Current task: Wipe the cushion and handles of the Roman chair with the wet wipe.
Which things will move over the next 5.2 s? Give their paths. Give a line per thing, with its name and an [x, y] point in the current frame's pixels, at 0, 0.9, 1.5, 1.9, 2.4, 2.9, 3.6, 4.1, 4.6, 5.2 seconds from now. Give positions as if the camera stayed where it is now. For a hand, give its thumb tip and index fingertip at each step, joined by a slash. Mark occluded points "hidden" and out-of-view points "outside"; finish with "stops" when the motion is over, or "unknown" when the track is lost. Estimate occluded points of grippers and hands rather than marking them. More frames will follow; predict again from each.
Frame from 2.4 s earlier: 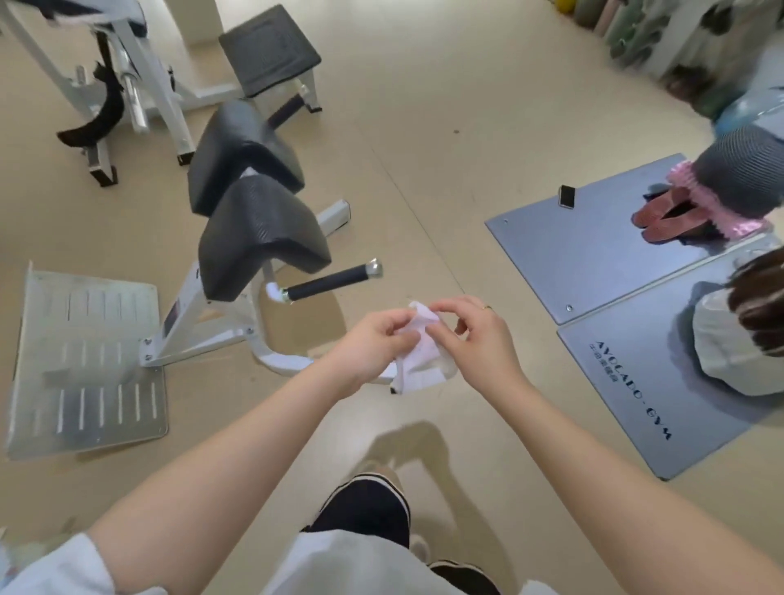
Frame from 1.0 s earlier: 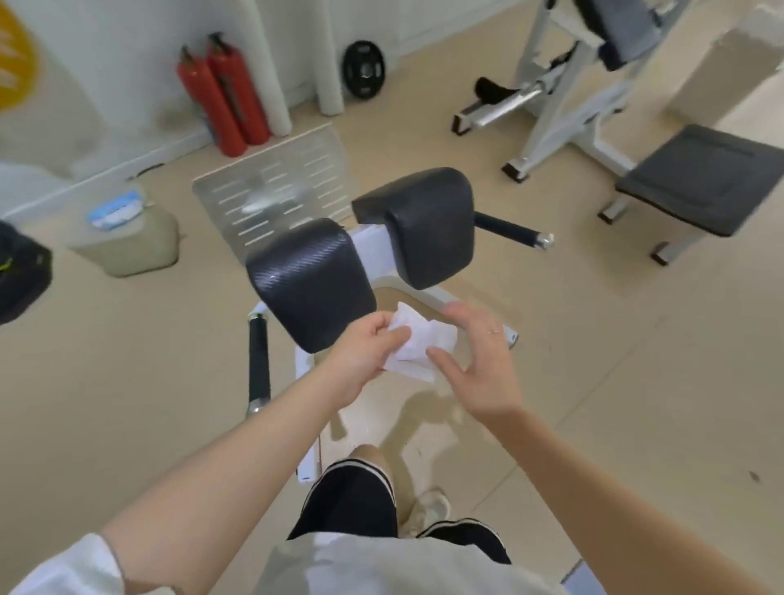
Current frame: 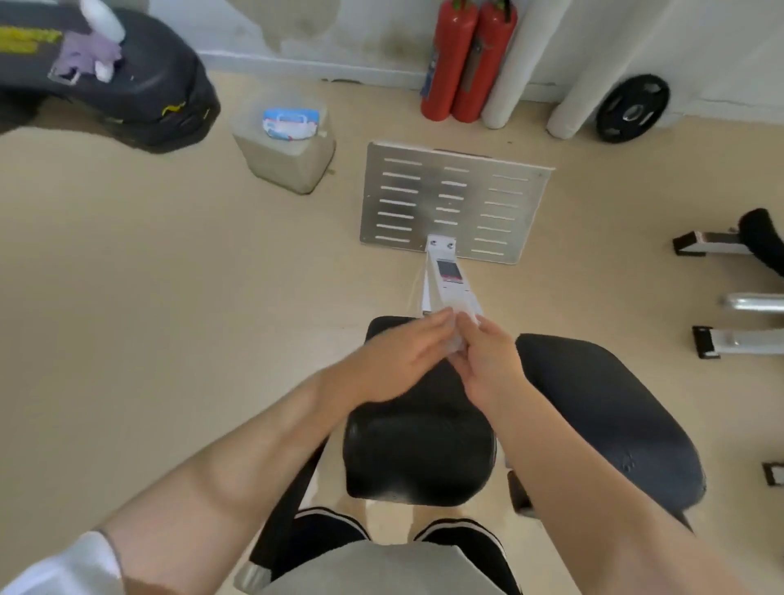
white wet wipe: [456, 331] [425, 319] [443, 322] [404, 323] [397, 335] [370, 337] [375, 357] [368, 364] [384, 368] [430, 373]
left hand: [450, 342]/[464, 308] [391, 354]/[387, 336] [387, 352]/[379, 337] [384, 355]/[384, 335] [384, 355]/[384, 336] [379, 369]/[377, 353] [380, 380]/[380, 365] [375, 381]/[380, 362] [379, 378]/[370, 348] [394, 401]/[386, 370]
right hand: [459, 314]/[448, 308] [443, 317]/[426, 323] [463, 326]/[439, 324] [420, 320]/[402, 323] [396, 332]/[392, 333] [379, 328]/[372, 335] [375, 352]/[363, 352] [370, 359]/[357, 356] [390, 358]/[378, 353] [432, 379]/[411, 371]

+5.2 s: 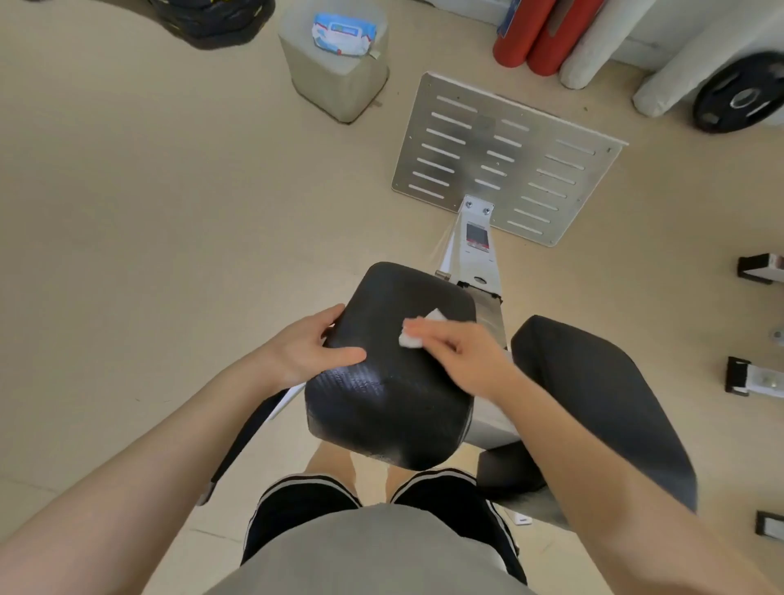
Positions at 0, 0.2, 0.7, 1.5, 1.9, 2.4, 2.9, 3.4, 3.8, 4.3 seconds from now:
white wet wipe: [419, 330] [434, 331] [438, 371] [410, 323] [370, 323] [352, 344] [345, 362] [389, 386] [455, 391] [385, 414]
left hand: [369, 348]/[372, 315] [374, 351]/[371, 322] [365, 349]/[350, 308] [319, 342]/[347, 327] [295, 305]/[338, 331] [283, 302]/[344, 341] [295, 318]/[337, 329] [289, 336]/[332, 336] [287, 373]/[332, 364] [298, 391]/[345, 396]
right hand: [419, 336]/[399, 323] [437, 338]/[418, 327] [440, 386]/[412, 372] [420, 327]/[408, 321] [379, 340]/[363, 316] [328, 365]/[313, 335] [301, 404]/[300, 364] [351, 410]/[372, 371] [421, 426]/[455, 386] [356, 456]/[380, 407]

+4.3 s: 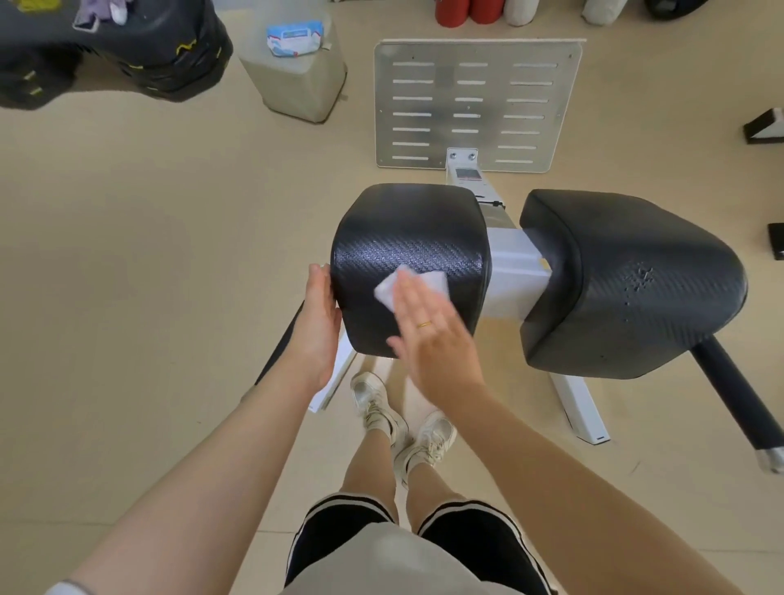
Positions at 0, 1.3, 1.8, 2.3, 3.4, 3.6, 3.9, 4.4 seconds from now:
white wet wipe: [410, 287] [382, 305] [382, 318] [421, 332] [450, 356] [417, 355] [406, 353] [351, 246]
left hand: [321, 263]/[364, 256] [304, 272]/[349, 272] [312, 304]/[351, 290] [321, 329]/[354, 311] [323, 331]/[353, 315] [320, 326]/[356, 315] [320, 315]/[348, 308] [299, 268]/[312, 262]
right hand: [395, 336]/[404, 280] [351, 324]/[374, 292] [349, 342]/[375, 306] [391, 355]/[413, 323] [425, 358]/[465, 353] [394, 365]/[429, 350] [405, 350]/[410, 352] [354, 237]/[338, 226]

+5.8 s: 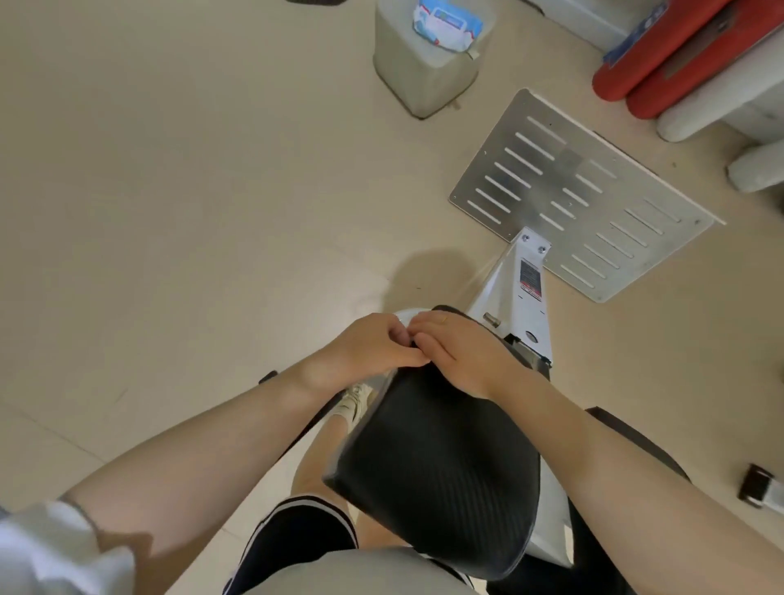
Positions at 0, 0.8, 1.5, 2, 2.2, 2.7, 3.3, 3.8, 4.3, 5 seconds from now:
white wet wipe: hidden [441, 300] [521, 341] [545, 382] [550, 406] [546, 426] [543, 467] [445, 441] [494, 588] [405, 536]
left hand: [427, 354]/[412, 352] [446, 328]/[439, 310] [461, 333]/[448, 306] [463, 327]/[445, 303] [456, 336]/[442, 315] [449, 421]/[413, 380] [407, 422]/[404, 381] [366, 430]/[406, 480] [365, 457]/[399, 454] [317, 465]/[347, 440]
right hand: [416, 332]/[405, 345] [448, 296]/[439, 295] [528, 343]/[516, 357] [545, 376]/[526, 388] [550, 405]/[535, 425] [547, 441]/[537, 421] [552, 482]/[541, 458] [433, 465]/[431, 422] [494, 588]/outside [417, 531]/[406, 525]

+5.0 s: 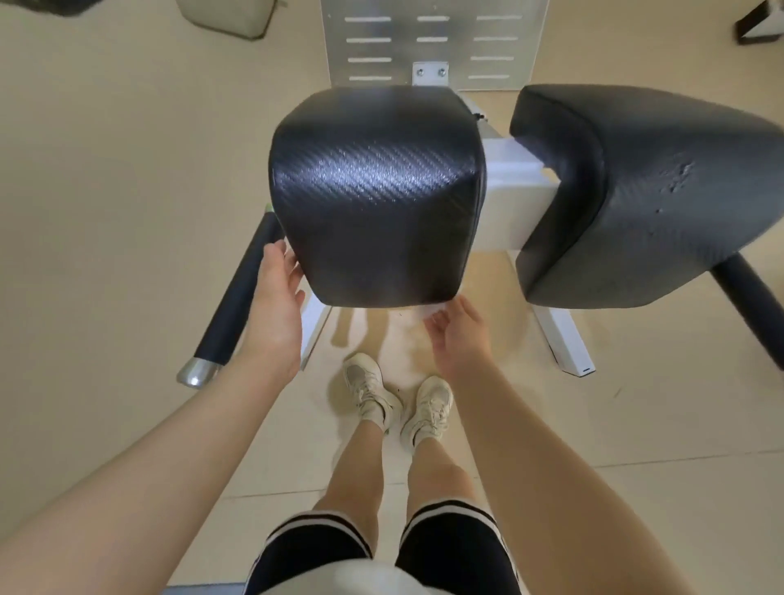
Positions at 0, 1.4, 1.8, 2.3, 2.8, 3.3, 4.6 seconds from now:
white wet wipe: [434, 312] [223, 237] [234, 258] [244, 267] [208, 287] [214, 323] outside
left hand: [272, 244]/[299, 225] [203, 338]/[218, 313] [187, 335]/[214, 308] [180, 334]/[213, 313] [177, 326]/[210, 315] [145, 319]/[163, 307] outside
right hand: [441, 301]/[428, 302] [239, 239]/[230, 242] [249, 263]/[237, 261] [247, 254]/[244, 256] [224, 288]/[203, 303] [224, 306]/[205, 317] outside

